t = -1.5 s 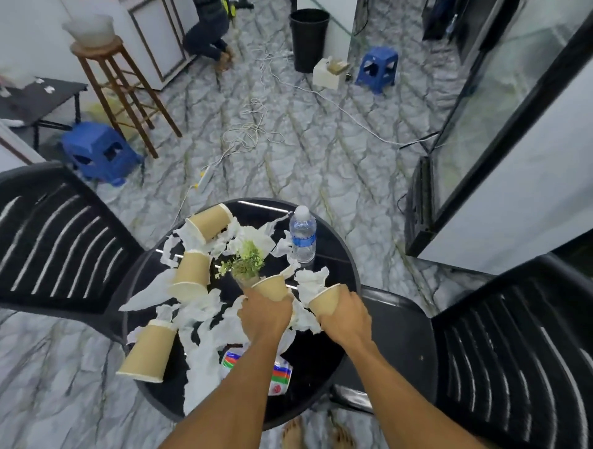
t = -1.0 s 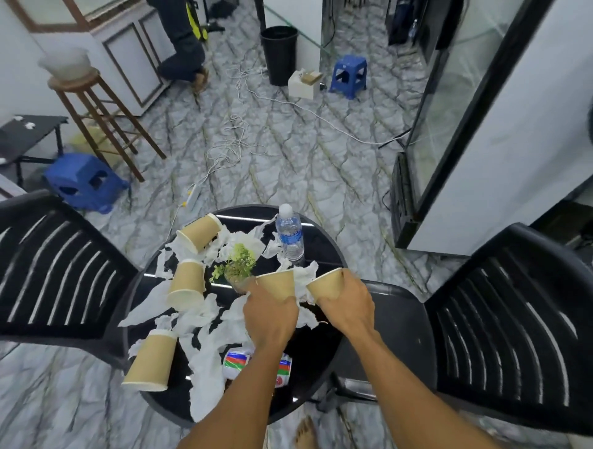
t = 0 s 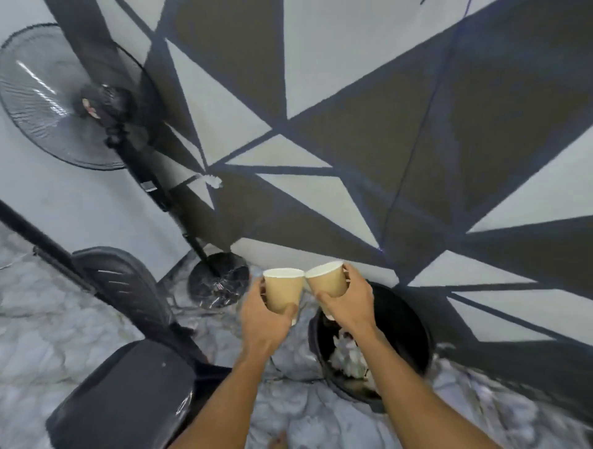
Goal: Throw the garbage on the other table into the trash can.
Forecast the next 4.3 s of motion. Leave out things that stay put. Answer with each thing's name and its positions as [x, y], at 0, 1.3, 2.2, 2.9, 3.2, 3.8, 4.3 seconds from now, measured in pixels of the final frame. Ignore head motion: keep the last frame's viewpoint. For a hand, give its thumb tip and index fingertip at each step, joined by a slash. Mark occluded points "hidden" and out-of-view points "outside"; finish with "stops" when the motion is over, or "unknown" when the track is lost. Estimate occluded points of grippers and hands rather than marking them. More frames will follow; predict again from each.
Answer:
brown paper cup: [327, 280] [373, 292] hidden hidden hidden hidden hidden
left hand: [296, 305]/[269, 278] [372, 321]/[371, 302] [172, 372]/[163, 362] outside outside outside outside
right hand: [317, 292]/[343, 264] [396, 296]/[399, 284] [212, 331]/[205, 326] outside outside outside outside

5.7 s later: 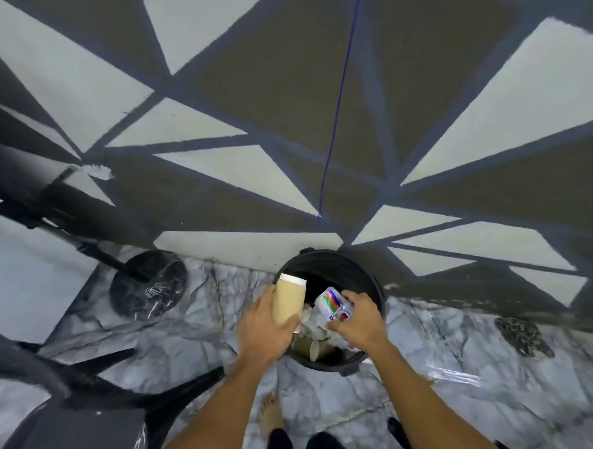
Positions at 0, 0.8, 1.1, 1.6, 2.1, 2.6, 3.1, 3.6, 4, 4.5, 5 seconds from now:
brown paper cup: [288, 300] [331, 265] [331, 265] hidden hidden hidden hidden hidden hidden hidden hidden
colorful drink can: [334, 305] [352, 292] [352, 292] hidden hidden hidden hidden hidden hidden hidden hidden
left hand: [297, 316]/[274, 286] [334, 280]/[331, 268] [317, 283]/[308, 269] [162, 347]/[148, 326] outside outside unknown
right hand: [326, 325]/[342, 295] [359, 297]/[358, 280] [346, 286]/[342, 279] [198, 326]/[191, 318] outside outside outside outside outside unknown

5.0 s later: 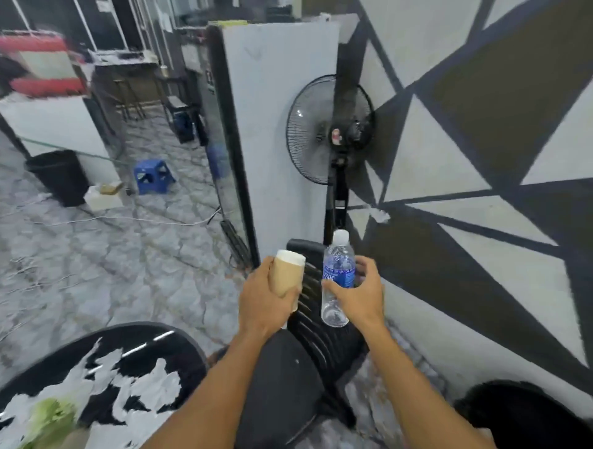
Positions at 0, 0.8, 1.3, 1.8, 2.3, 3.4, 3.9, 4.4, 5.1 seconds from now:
brown paper cup: [287, 273] [564, 380] outside outside outside hidden hidden hidden hidden
plastic water bottle: [338, 278] [538, 428] outside outside outside stops
left hand: [300, 288]/[276, 259] [583, 404]/[550, 356] outside outside outside [215, 429]/[193, 405] outside outside outside
right hand: [323, 282]/[350, 260] [590, 412]/outside outside outside outside [255, 396]/[249, 382] outside [1, 448]/outside [18, 427]/[12, 409]

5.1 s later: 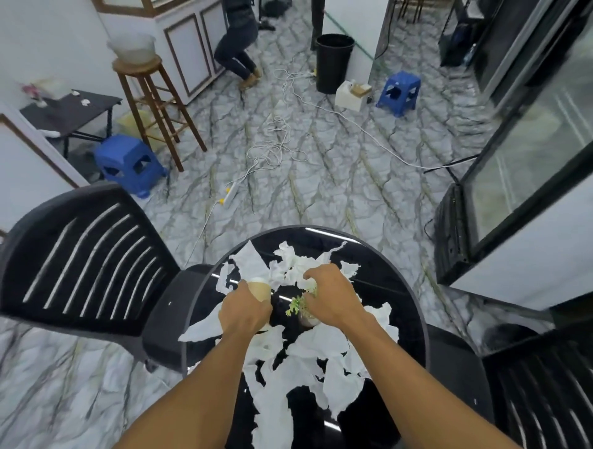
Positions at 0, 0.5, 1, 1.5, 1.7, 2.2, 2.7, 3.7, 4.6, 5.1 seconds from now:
brown paper cup: [258, 292] [403, 259] outside outside outside outside hidden hidden hidden hidden
bunch of torn white tissues: [320, 363] [320, 363] [320, 363] [320, 363] [320, 363] [320, 363] [320, 363] [320, 363] [341, 350] [364, 329]
left hand: [266, 301]/[247, 289] [422, 281]/[398, 245] outside outside outside outside outside outside [331, 363]/[334, 358] [355, 334]/[353, 305]
right hand: [308, 292]/[305, 272] [465, 337]/[462, 315] outside outside outside outside outside outside/[398, 438] [378, 372]/[375, 385] [398, 354]/[391, 360]

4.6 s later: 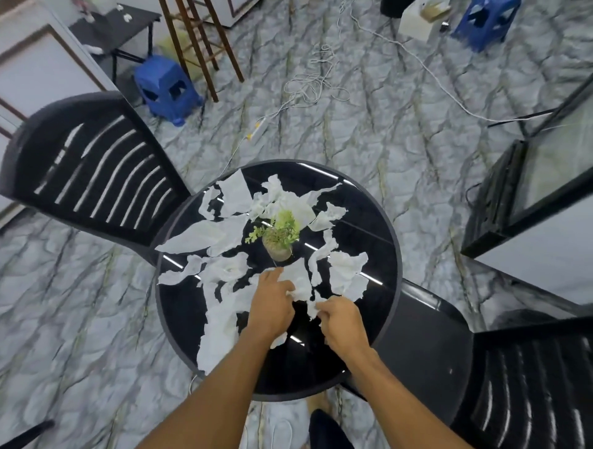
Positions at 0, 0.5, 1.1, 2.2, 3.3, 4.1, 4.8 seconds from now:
bunch of torn white tissues: [301, 287] [330, 272] [284, 289] [250, 322] [259, 304] [272, 302] outside
left hand: [285, 296]/[291, 292] [313, 273]/[319, 245] [269, 287]/[270, 272] [225, 357]/[226, 342] [233, 309]/[241, 289] [250, 300]/[253, 287] outside
right hand: [332, 315]/[324, 325] [359, 302]/[349, 306] [310, 300]/[305, 285] [288, 335]/[280, 327] [288, 314]/[280, 302] [311, 315]/[305, 324] outside

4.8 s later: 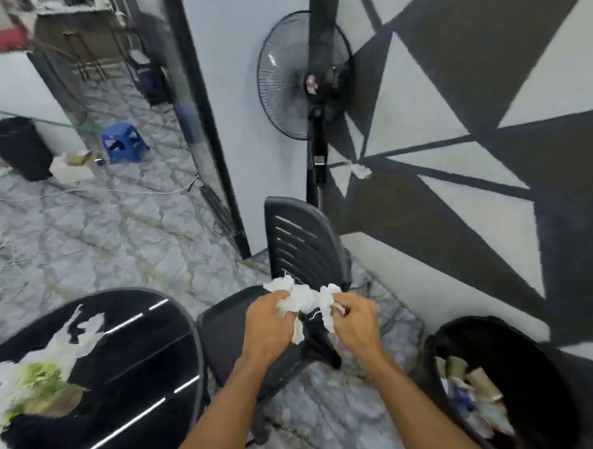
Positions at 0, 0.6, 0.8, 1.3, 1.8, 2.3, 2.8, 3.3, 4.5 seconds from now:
bunch of torn white tissues: [302, 301] [526, 378] [533, 381] [502, 356] [461, 361] [490, 353] hidden hidden hidden
left hand: [296, 306]/[294, 295] [517, 381]/[525, 369] [528, 384]/[534, 372] [496, 358]/[497, 352] [460, 366]/[454, 357] [484, 368]/[482, 362] [492, 337]/[481, 320] [335, 386]/[315, 361] outside
right hand: [339, 312]/[341, 316] [546, 405]/[540, 383] [552, 413]/[544, 401] [517, 375]/[513, 374] [477, 368]/[472, 358] [524, 378]/[514, 370] [520, 333]/[508, 327] [360, 371]/[340, 354] outside

